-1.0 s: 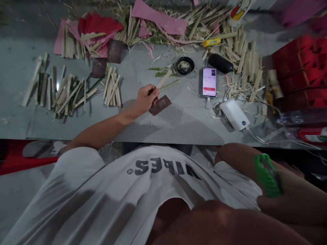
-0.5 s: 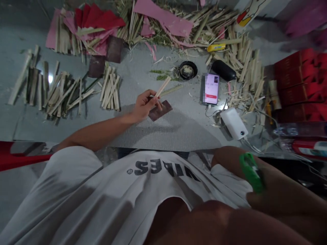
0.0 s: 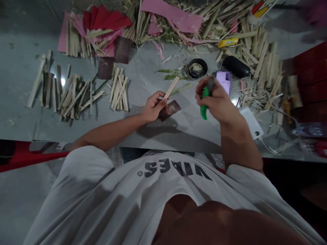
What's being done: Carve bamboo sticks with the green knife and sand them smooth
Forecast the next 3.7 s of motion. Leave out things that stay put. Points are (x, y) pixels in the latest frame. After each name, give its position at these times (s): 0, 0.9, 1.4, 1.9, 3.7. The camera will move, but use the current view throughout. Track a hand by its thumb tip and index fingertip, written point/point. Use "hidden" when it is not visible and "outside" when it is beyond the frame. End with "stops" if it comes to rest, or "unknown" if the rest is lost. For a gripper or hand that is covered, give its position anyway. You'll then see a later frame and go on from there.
green utility knife: (206, 97) (191, 90) (180, 70) hidden (187, 44)
pale bamboo stick: (170, 91) (165, 85) (157, 78) (151, 78) (160, 84)
left hand: (168, 97)/(167, 101) (161, 91)/(162, 99) (156, 84)/(156, 90) (154, 83)/(154, 92) (158, 83)/(160, 97)
right hand: (190, 102)/(200, 90) (179, 92)/(183, 91) (170, 74)/(171, 77) unknown

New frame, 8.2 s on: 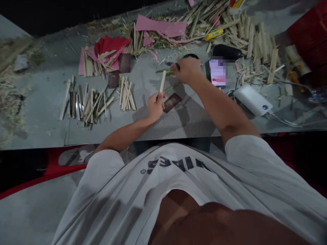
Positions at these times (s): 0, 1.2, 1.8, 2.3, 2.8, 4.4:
green utility knife: (177, 66) (174, 83) (176, 81) (174, 82) (183, 66) (170, 76)
pale bamboo stick: (162, 87) (158, 83) (159, 83) (160, 84) (165, 87) (151, 76)
left hand: (160, 86)/(164, 99) (158, 88)/(162, 98) (158, 84)/(162, 95) (159, 88)/(163, 98) (164, 89)/(167, 101) (152, 82)/(158, 90)
right hand: (171, 70)/(178, 70) (166, 82)/(172, 83) (166, 82)/(174, 86) (163, 82)/(175, 87) (170, 63)/(180, 74) (170, 85)/(169, 84)

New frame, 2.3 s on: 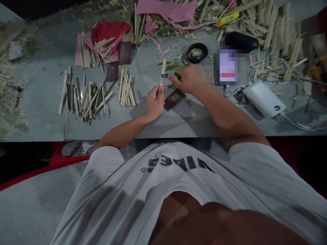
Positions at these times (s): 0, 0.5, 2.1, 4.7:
green utility knife: (177, 76) (189, 58) (173, 69) (170, 70)
pale bamboo stick: (162, 78) (167, 81) (152, 68) hidden
left hand: (160, 83)/(164, 94) (166, 84)/(169, 96) (153, 75)/(159, 84) unknown
right hand: (165, 76)/(178, 81) (174, 54)/(185, 67) (173, 78)/(172, 78) (166, 64)/(171, 72)

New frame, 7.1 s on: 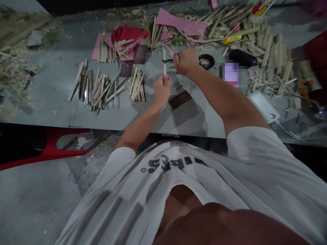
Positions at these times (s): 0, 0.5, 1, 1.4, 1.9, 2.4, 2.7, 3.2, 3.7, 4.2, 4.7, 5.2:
green utility knife: (176, 61) (194, 39) (184, 49) (194, 44) (185, 65) (184, 69) (185, 66) (188, 67) (189, 63) (188, 66) (189, 66) (191, 64)
pale bamboo stick: (165, 67) (180, 70) (167, 71) (176, 78) (165, 74) (166, 73) (167, 73) (170, 74) (170, 75) (170, 76) (170, 76) (172, 77)
left hand: (166, 73)/(167, 83) (172, 76)/(173, 90) (165, 78)/(171, 87) (175, 84)/(176, 95) (168, 79)/(172, 87) (168, 79)/(171, 88) (169, 82)/(172, 89) (171, 83)/(173, 90) (171, 85)/(173, 91) stops
right hand: (171, 63)/(175, 55) (189, 36)/(193, 38) (169, 52)/(176, 62) (174, 55)/(183, 61) (170, 68)/(188, 68) (170, 73)/(184, 75) (175, 70)/(188, 72) (179, 72)/(193, 71) (180, 67)/(194, 69) (176, 65)/(188, 74) (178, 69)/(195, 71) (179, 64)/(196, 69)

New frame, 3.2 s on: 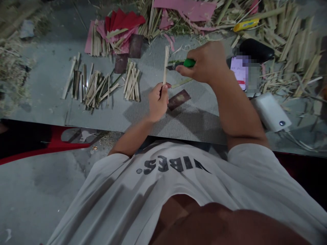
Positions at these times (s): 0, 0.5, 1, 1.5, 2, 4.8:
green utility knife: (188, 63) (189, 58) (187, 61) (188, 62) (191, 60) (185, 73)
pale bamboo stick: (165, 72) (165, 74) (165, 74) (166, 75) (167, 76) (146, 78)
left hand: (165, 83)/(169, 89) (166, 85)/(170, 90) (164, 84)/(170, 91) (165, 85)/(170, 92) (165, 84)/(171, 93) (155, 78)/(154, 78)
right hand: (177, 69)/(193, 68) (178, 63)/(194, 66) (174, 61)/(187, 71) (175, 65)/(194, 68) (176, 60)/(196, 65) (175, 82)/(188, 78)

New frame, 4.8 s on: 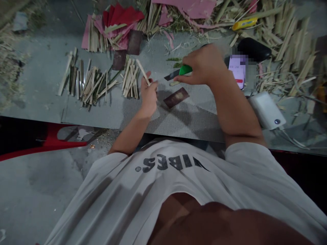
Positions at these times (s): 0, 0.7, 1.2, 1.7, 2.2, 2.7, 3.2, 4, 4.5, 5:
green utility knife: (184, 71) (180, 68) (181, 67) (186, 66) (203, 47) (182, 73) (184, 83) (179, 77) (177, 72) (203, 82)
pale bamboo stick: (145, 76) (163, 82) (165, 82) (170, 94) (175, 109) (161, 100) (164, 111) (159, 99) (164, 99) (186, 101)
left hand: (154, 76)/(152, 75) (166, 73)/(167, 88) (170, 78)/(167, 91) unknown
right hand: (173, 79)/(187, 75) (169, 69)/(181, 75) (175, 60)/(180, 74) (179, 58)/(181, 70) (198, 32)/(194, 54) (169, 67)/(188, 74) (170, 81)/(179, 86) (167, 72)/(186, 78) (165, 81)/(169, 83) (189, 86)/(188, 93)

